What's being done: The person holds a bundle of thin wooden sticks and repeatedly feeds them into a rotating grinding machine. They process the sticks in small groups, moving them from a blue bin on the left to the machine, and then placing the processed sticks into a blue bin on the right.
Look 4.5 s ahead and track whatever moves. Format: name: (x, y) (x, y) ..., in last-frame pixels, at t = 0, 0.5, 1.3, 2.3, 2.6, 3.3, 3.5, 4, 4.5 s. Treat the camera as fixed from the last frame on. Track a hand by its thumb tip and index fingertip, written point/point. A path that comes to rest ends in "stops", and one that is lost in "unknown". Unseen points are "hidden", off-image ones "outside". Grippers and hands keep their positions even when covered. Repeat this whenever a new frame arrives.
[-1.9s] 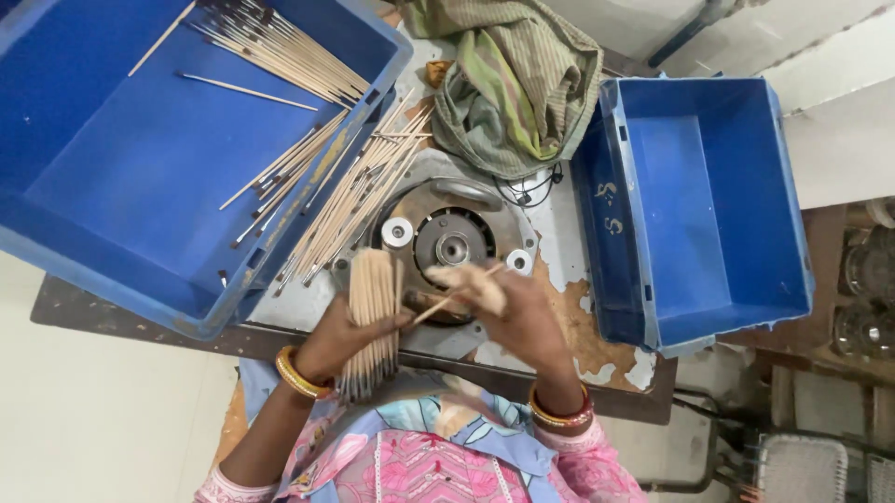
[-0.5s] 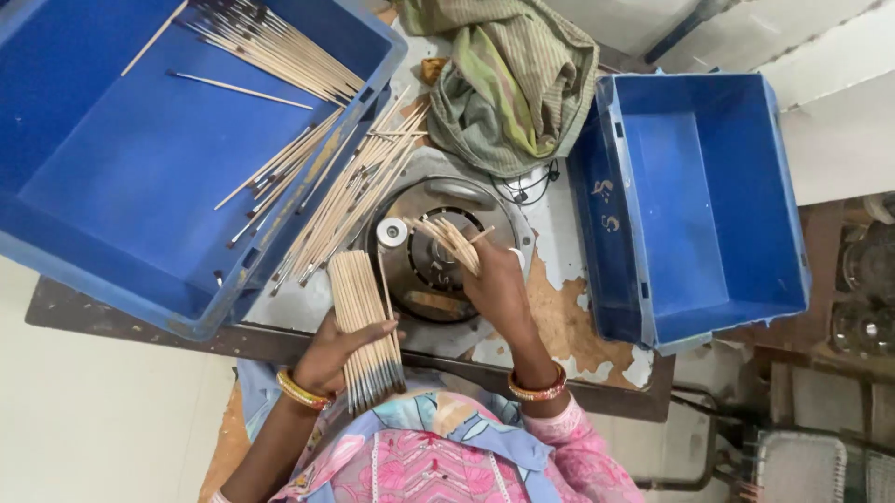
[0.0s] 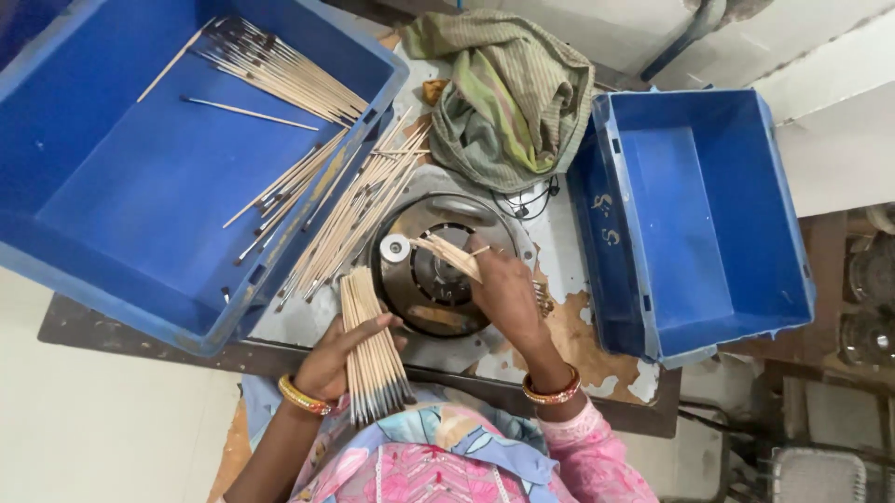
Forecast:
large bundle of wooden brush sticks: (371, 344) (369, 320) (370, 328) (381, 345) (375, 355) (386, 352) (385, 349) (348, 341) (157, 92)
small bundle of wooden brush sticks: (464, 264) (421, 312) (436, 292) (446, 327) (467, 283) (466, 310) (460, 310) (478, 330) (657, 329)
left hand: (382, 318)/(387, 310) (397, 337)/(397, 312) (398, 336)/(398, 314) (405, 348)/(407, 325) (392, 341)/(395, 333) (409, 356)/(410, 340) (410, 357)/(407, 337) (373, 328)/(367, 309) (200, 94)/(177, 71)
right hand: (480, 270)/(475, 236) (429, 311)/(436, 280) (435, 294)/(440, 272) (438, 342)/(441, 319) (474, 288)/(472, 265) (439, 319)/(445, 322) (432, 318)/(438, 317) (461, 346)/(463, 328) (644, 286)/(644, 271)

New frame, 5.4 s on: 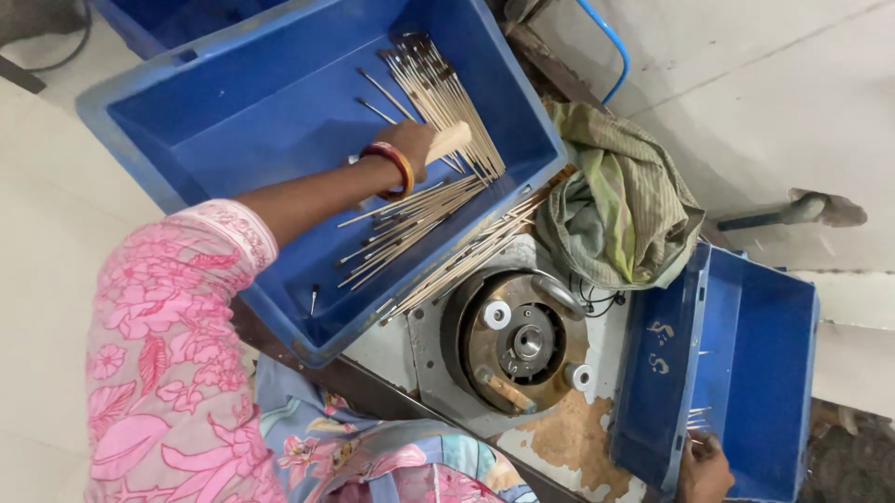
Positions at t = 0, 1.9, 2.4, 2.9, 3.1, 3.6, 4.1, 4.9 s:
large bundle of wooden brush sticks: (427, 147) hidden hidden hidden hidden (549, 335) (504, 355) (509, 351)
small bundle of wooden brush sticks: (698, 430) (672, 381) (674, 383) (673, 402) (683, 443) (754, 392) stops
right hand: (683, 436)/(689, 438) (618, 332)/(624, 336) (629, 333)/(634, 338) (627, 363)/(628, 366) (649, 416)/(650, 423) (680, 321)/(686, 314) (543, 294)/(530, 280) (544, 341)/(546, 342)

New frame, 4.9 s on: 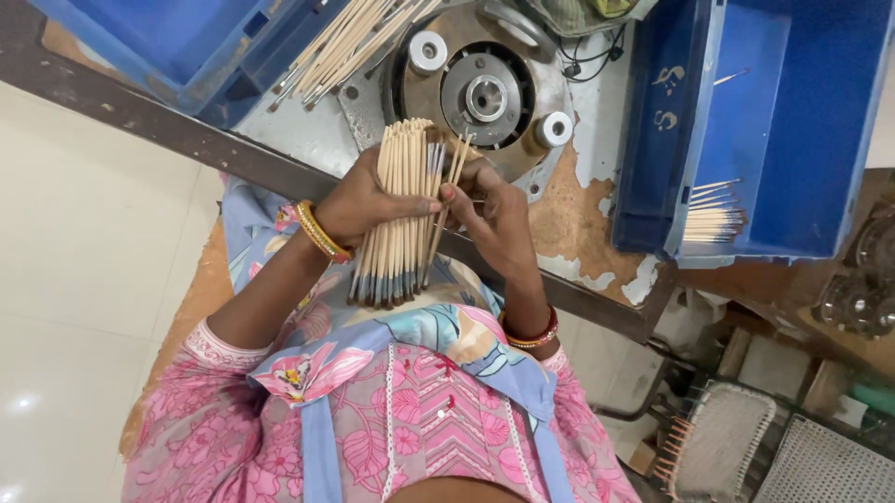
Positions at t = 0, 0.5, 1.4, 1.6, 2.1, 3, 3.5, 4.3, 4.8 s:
left hand: (434, 208)/(438, 153) (425, 187)/(425, 142) (428, 196)/(429, 148) (425, 198)/(421, 155) (432, 211)/(434, 163) (421, 202)/(418, 156) (428, 207)/(427, 153) (435, 212)/(437, 169) (430, 206)/(425, 150)
right hand: (449, 190)/(456, 191) (435, 237)/(426, 208) (444, 225)/(434, 209) (466, 223)/(464, 212) (442, 201)/(442, 188) (436, 236)/(428, 215) (436, 233)/(438, 222) (456, 192)/(452, 181) (446, 214)/(452, 199)

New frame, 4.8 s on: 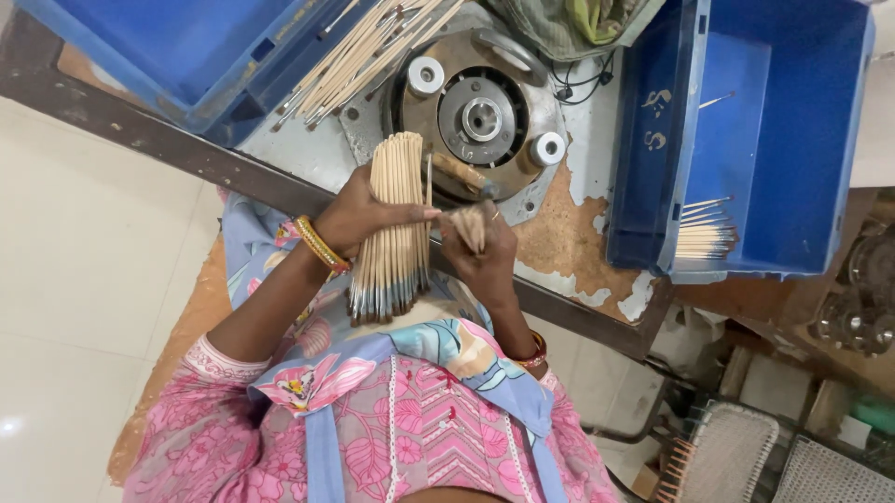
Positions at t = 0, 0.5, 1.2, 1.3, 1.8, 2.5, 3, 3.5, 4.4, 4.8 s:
large bundle of wooden brush sticks: (392, 226) (383, 225) (373, 222) (373, 205) (389, 236) (357, 243) (366, 212) (367, 236) (394, 225) (393, 217)
small bundle of wooden brush sticks: hidden hidden hidden hidden (472, 222) (532, 148) (586, 165) (557, 143) (478, 132) (467, 107)
left hand: (430, 218)/(424, 166) (423, 207)/(413, 180) (398, 194)/(388, 161) (397, 182)/(387, 151) (424, 227)/(423, 191) (376, 217)/(374, 189) (407, 212)/(402, 175) (393, 217)/(387, 189) (433, 217)/(434, 179) (429, 206)/(425, 168)
right hand: (444, 226)/(450, 212) (531, 223)/(510, 225) (398, 239)/(417, 189) (415, 226)/(427, 176) (494, 189)/(500, 186) (516, 143)/(514, 144) (572, 178)/(559, 183) (522, 145)/(510, 141) (453, 161)/(467, 136) (458, 122)/(477, 114)

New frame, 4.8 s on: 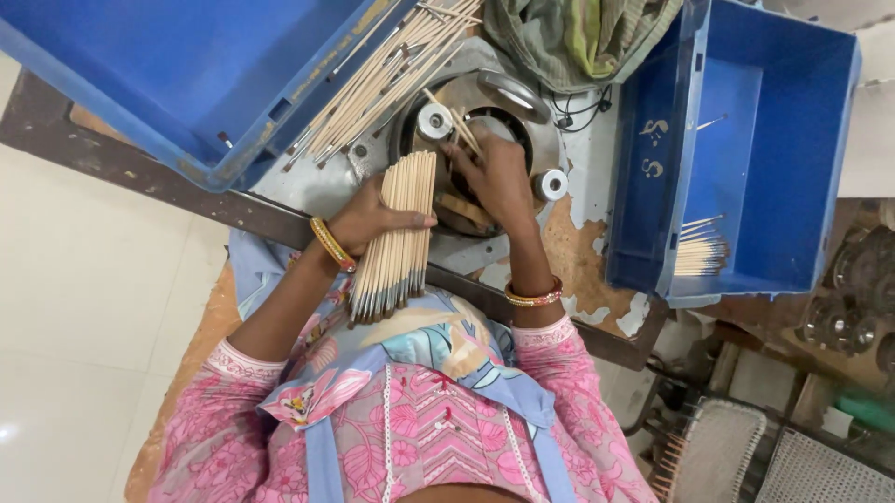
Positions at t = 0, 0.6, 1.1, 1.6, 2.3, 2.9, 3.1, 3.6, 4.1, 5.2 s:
large bundle of wooden brush sticks: (396, 238) (353, 266) (413, 228) (359, 262) (369, 259) (379, 250) (364, 267) (382, 261) (358, 259) (391, 258)
small bundle of wooden brush sticks: (463, 133) (509, 164) (444, 232) (499, 167) (509, 162) (582, 197) (497, 166) (489, 219) (501, 168) (486, 230)
left hand: (429, 226)/(425, 190) (373, 222)/(374, 211) (427, 248)/(421, 200) (378, 229)/(374, 210) (393, 213)/(394, 202) (420, 250)/(416, 213) (391, 238)/(392, 224) (421, 255)/(416, 220) (386, 242)/(380, 218) (427, 260)/(436, 217)
right hand: (455, 147)/(472, 138) (506, 168)/(509, 167) (479, 232)/(478, 202) (504, 178)/(505, 168) (517, 176)/(520, 162) (523, 199)/(527, 189) (503, 183)/(506, 166) (484, 232)/(485, 201) (495, 184)/(494, 171) (487, 238)/(492, 219)

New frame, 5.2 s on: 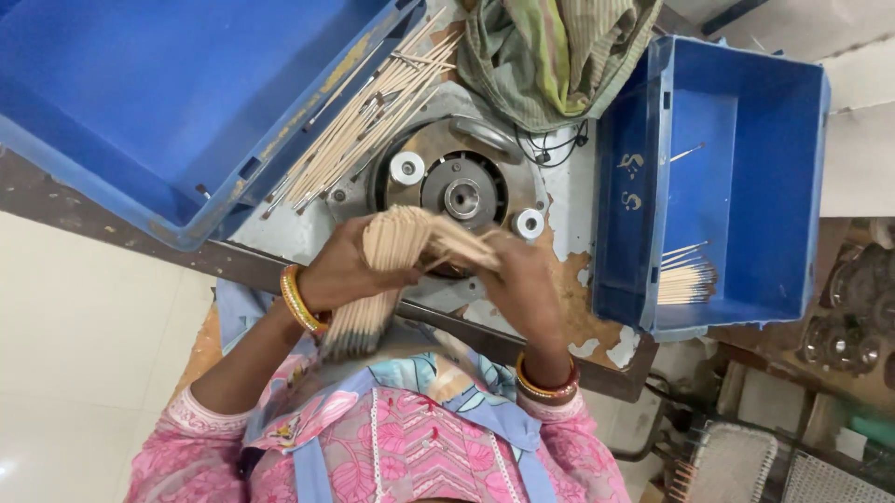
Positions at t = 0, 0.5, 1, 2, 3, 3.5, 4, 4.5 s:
large bundle of wooden brush sticks: (378, 277) (344, 286) (368, 263) (352, 273) (348, 284) (369, 276) (374, 269) (353, 279)
small bundle of wooden brush sticks: (467, 246) (464, 190) (502, 190) (474, 181) (468, 188) (494, 192) (449, 224) (475, 188)
left hand: (412, 277)/(419, 236) (369, 262)/(366, 236) (401, 247)/(398, 219) (370, 243)/(373, 226) (370, 263)/(366, 244) (403, 255)/(396, 239) (404, 271)/(403, 241) (376, 256)/(374, 237)
right hand: (468, 254)/(473, 235) (477, 205)/(475, 187) (508, 224)/(511, 196) (489, 199)/(489, 183) (479, 206)/(482, 178) (502, 220)/(505, 196) (452, 242)/(445, 221) (482, 209)/(488, 185)

